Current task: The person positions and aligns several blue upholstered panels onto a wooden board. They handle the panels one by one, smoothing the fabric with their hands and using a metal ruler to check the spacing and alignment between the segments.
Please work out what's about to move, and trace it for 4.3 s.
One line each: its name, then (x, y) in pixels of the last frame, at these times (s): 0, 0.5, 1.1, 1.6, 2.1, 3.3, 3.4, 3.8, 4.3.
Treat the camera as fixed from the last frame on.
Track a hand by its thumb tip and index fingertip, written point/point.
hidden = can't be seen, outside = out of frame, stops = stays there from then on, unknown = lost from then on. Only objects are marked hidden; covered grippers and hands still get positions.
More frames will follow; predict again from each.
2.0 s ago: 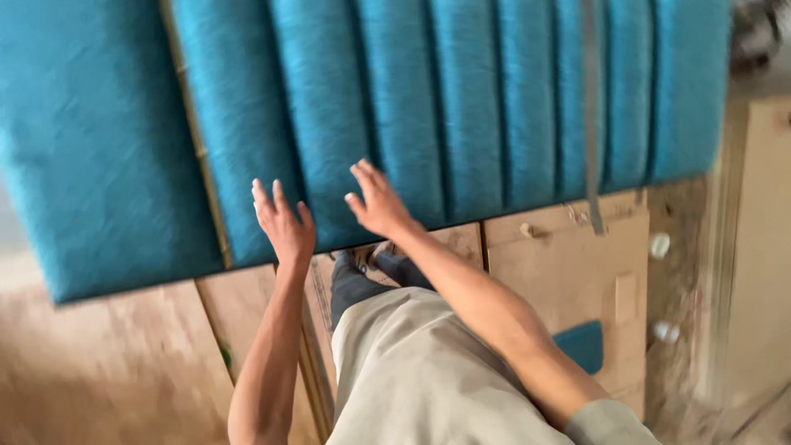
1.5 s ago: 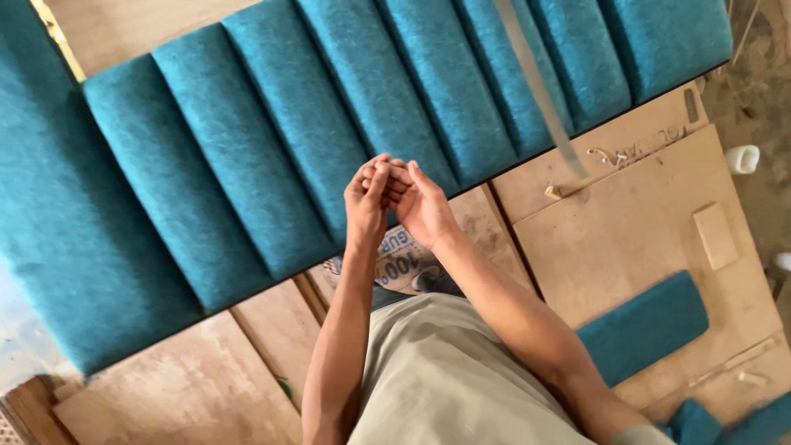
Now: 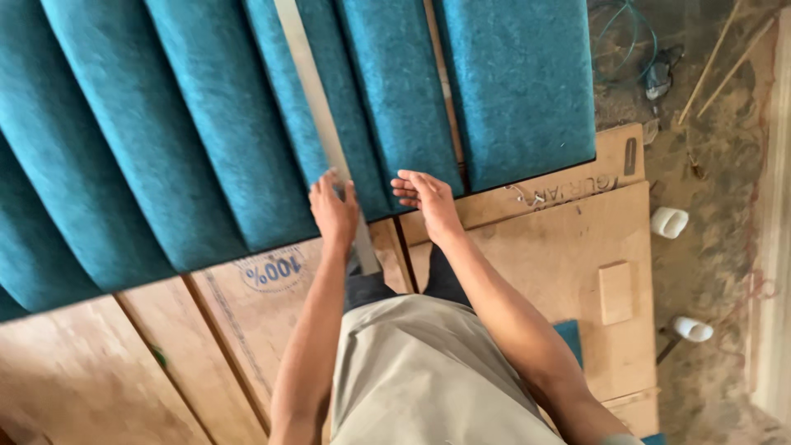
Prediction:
narrow teal upholstered panel: (398, 96) (398, 96) (398, 96) (398, 96) (398, 96) (398, 96) (442, 57) (441, 58) (462, 43)
left hand: (349, 180)/(335, 169) (391, 162)/(361, 141) (486, 157)/(484, 109) (486, 157)/(485, 115) (475, 164)/(479, 125) (447, 155)/(414, 137) (450, 155)/(412, 141) (440, 138)/(402, 147) (424, 120)/(411, 143)
right hand: (414, 172)/(399, 173) (505, 153)/(492, 153) (522, 148)/(554, 91) (511, 151)/(530, 93) (505, 157)/(510, 104) (459, 140)/(480, 111) (454, 137)/(483, 110) (458, 126)/(487, 121) (477, 118)/(484, 125)

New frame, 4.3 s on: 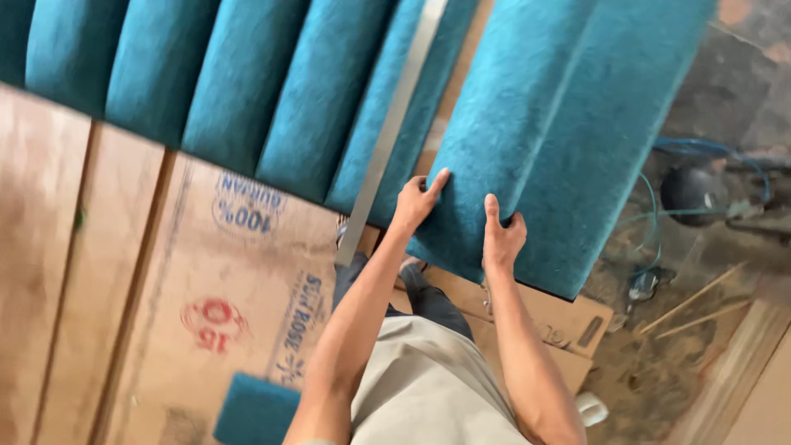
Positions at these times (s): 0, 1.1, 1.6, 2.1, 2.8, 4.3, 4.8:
narrow teal upholstered panel: (509, 126) (235, 49) (274, 93) (274, 93) (274, 93) hidden hidden
wide teal upholstered panel: (606, 155) (606, 155) (606, 155) (651, 210) (674, 211) (363, 125) (296, 117)
left hand: (445, 172)/(428, 184) (206, 122)/(190, 132) (501, 223)/(499, 198) (598, 248)/(545, 231) (634, 257)/(591, 243) (307, 154)/(293, 161) (232, 125)/(219, 133)
right hand: (488, 192)/(494, 202) (438, 217)/(450, 209) (618, 253)/(642, 251) (651, 272)/(679, 280) (689, 277)/(679, 279) (426, 170)/(419, 186) (348, 177)/(362, 179)

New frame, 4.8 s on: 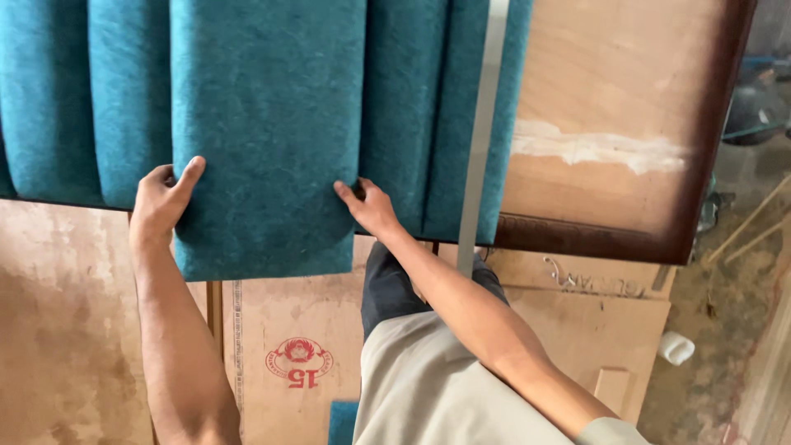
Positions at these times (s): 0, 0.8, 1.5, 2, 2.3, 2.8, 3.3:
wide teal upholstered panel: (267, 133) (284, 136) (284, 136) (284, 136) (284, 136) (284, 136) hidden
long metal ruler strip: (482, 133) (548, 160) (718, 183) (719, 177) (673, 156) (670, 160) outside
left hand: (200, 162)/(188, 173) (459, 236)/(449, 223) (572, 267)/(562, 271) (573, 290)/(568, 296) (542, 257)/(541, 264) (552, 256)/(550, 262) (610, 310)/(606, 310)
right hand: (340, 184)/(354, 182) (469, 210)/(488, 188) (580, 205)/(577, 200) (570, 216)/(564, 213) (579, 212)/(571, 211) (642, 218)/(631, 219) (754, 206)/(733, 203)

